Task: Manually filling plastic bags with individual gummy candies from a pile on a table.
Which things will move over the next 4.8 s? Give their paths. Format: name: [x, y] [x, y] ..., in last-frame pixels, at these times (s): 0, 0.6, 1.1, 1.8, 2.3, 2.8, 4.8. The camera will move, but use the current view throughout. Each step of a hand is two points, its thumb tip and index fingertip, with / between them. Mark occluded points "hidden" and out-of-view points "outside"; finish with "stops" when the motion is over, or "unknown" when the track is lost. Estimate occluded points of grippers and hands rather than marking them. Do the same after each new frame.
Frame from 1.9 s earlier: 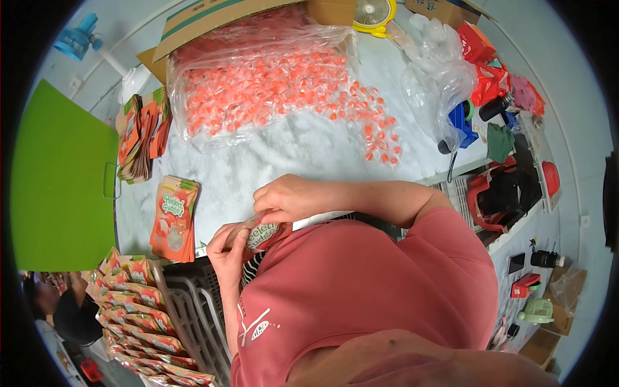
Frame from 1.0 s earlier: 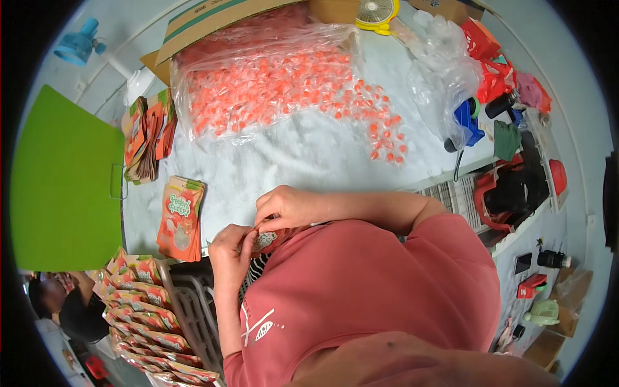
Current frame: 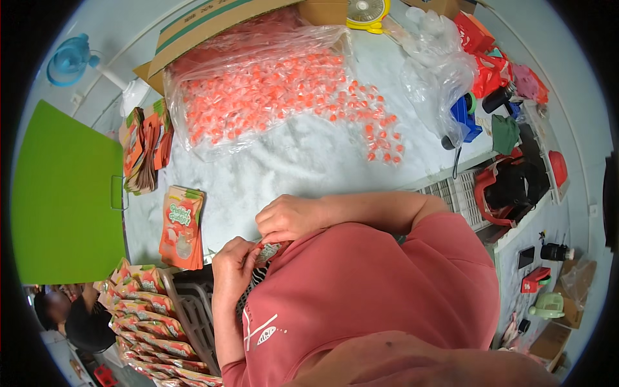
orange gummy pouch: [270, 252] [270, 253] [274, 253] [271, 252] [267, 249] [279, 238] outside
left hand: [256, 249]/[254, 247] [254, 254]/[252, 250] [262, 251]/[261, 248] [252, 257]/[251, 253] [247, 250]/[247, 244] [251, 242]/[254, 241] outside
right hand: [267, 243]/[270, 235] [270, 244]/[274, 237] [273, 248]/[274, 240] [274, 244]/[277, 237] [271, 240]/[272, 230] [264, 242]/[267, 229] [262, 226]/[256, 227]

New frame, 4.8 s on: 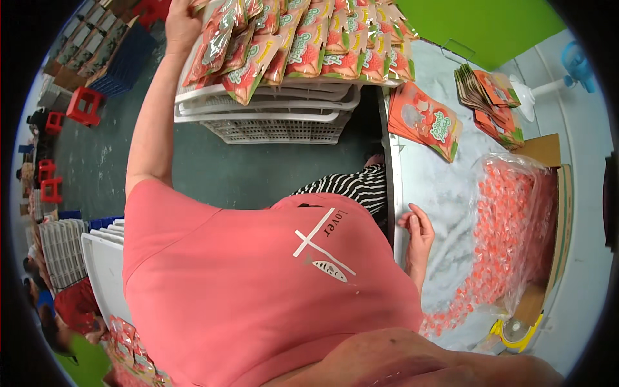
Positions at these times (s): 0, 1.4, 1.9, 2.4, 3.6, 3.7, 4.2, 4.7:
orange gummy pouch: [428, 121] [424, 125] [429, 133] [415, 186] [418, 206] [417, 208] [416, 215] [416, 220]
left hand: outside [206, 22]/[205, 25] outside [418, 220]/[416, 211] [414, 240]/[411, 236] [414, 243]/[410, 238] [412, 251]/[409, 248] [413, 253]/[412, 250]
right hand: [413, 216]/[410, 205] [447, 144]/[457, 148] [455, 158]/[454, 158] [412, 220]/[411, 220] [413, 242]/[411, 230] [409, 244]/[406, 234] [413, 244]/[420, 228] [410, 233]/[414, 222]

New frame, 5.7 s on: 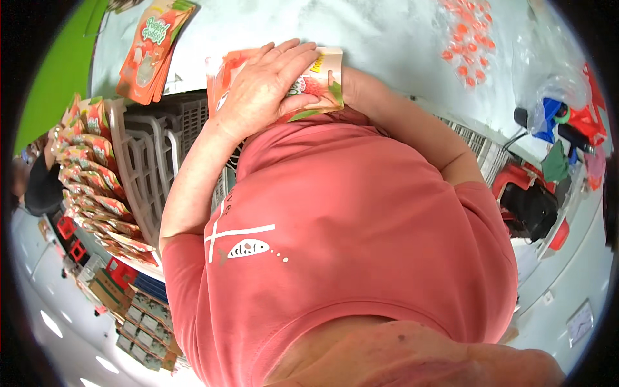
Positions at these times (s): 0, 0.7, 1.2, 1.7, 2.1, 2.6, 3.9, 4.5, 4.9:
orange gummy pouch: [290, 83] [294, 107] [278, 106] [253, 122] [261, 121] [263, 116] stops
small group of wrapped red gummies: hidden hidden hidden outside outside [286, 5] [268, 12] [227, 18] [230, 21]
left hand: [315, 95]/[317, 54] [290, 86]/[294, 72] [250, 79]/[255, 72] [235, 113]/[238, 103] [242, 112]/[246, 104] stops
right hand: [285, 81]/[271, 86] [327, 86]/[321, 75] [400, 30]/[413, 9] [420, 23]/[416, 14] [338, 9]/outside [343, 26]/[333, 12] [296, 21]/[287, 1] [221, 40]/[212, 16] outside

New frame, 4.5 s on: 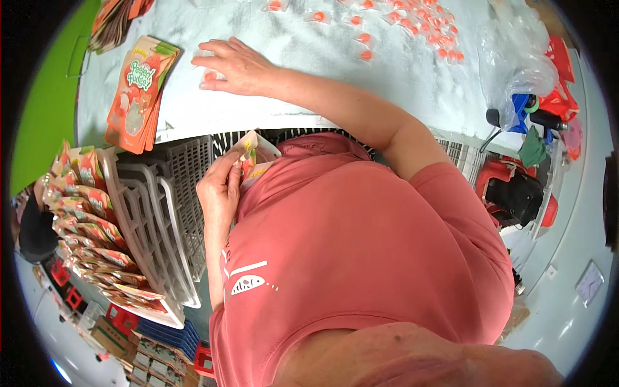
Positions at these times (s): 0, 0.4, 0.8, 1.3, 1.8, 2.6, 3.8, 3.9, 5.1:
small group of wrapped red gummies: [343, 21] [343, 21] [344, 24] [309, 17] [281, 42] [264, 46] [235, 60] stops
right hand: [205, 86]/[194, 62] [342, 7]/outside outside [302, 9]/[299, 2] [322, 12]/[320, 2] [248, 55]/[247, 33] [393, 44]/[389, 29] [398, 43]/[394, 29] [399, 45]/[403, 33]

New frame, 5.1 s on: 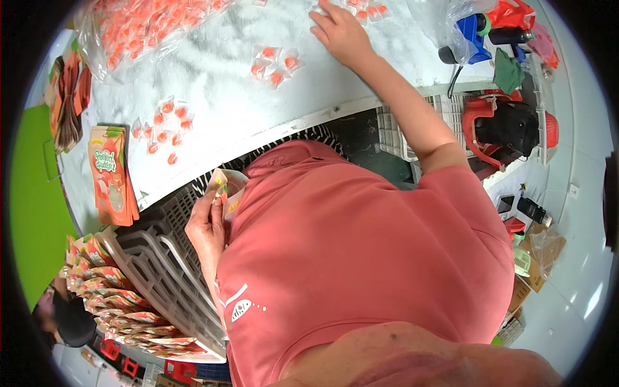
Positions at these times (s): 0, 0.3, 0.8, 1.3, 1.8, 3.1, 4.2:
handful of wrapped red gummies: [274, 66] [274, 66] [274, 66] [274, 66] [279, 61] [244, 91] [227, 104]
right hand: [316, 26]/[314, 13] [347, 23]/[348, 11] [312, 19]/[308, 10] [356, 17]/[347, 14] [306, 33]/[297, 22] [239, 107]/[210, 72] [229, 121]/[215, 107]

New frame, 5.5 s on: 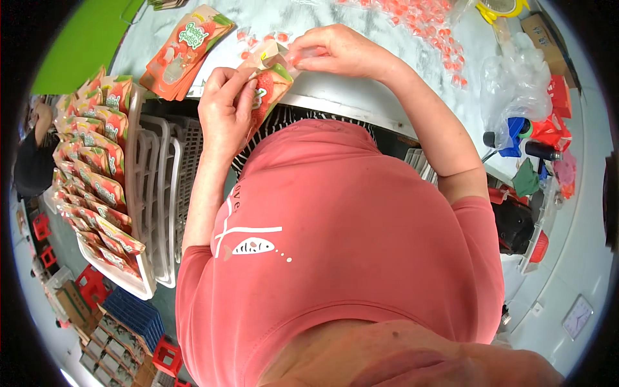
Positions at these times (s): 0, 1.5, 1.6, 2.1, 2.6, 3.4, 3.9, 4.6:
orange gummy pouch: [265, 85] [272, 62] [271, 60] [272, 58] [272, 57] [267, 62] [254, 54] [185, 60]
handful of wrapped red gummies: [304, 55] [298, 25] [297, 25] [288, 30] [289, 27] hidden hidden hidden
small group of wrapped red gummies: [248, 43] [248, 43] [248, 43] [248, 43] [248, 43] hidden hidden [254, 57]
left hand: [252, 83]/[253, 71] [263, 59]/[264, 49] [261, 58]/[262, 48] [261, 56]/[260, 46] [262, 52]/[261, 42] [259, 53]/[259, 41] [241, 53]/[236, 42] [172, 73]/[168, 67]
right hand: [302, 65]/[292, 59] [283, 18]/[288, 16] [281, 19]/[288, 16] [279, 17]/[281, 19] [277, 4]/outside [259, 5]/outside outside [266, 72]/[259, 34]

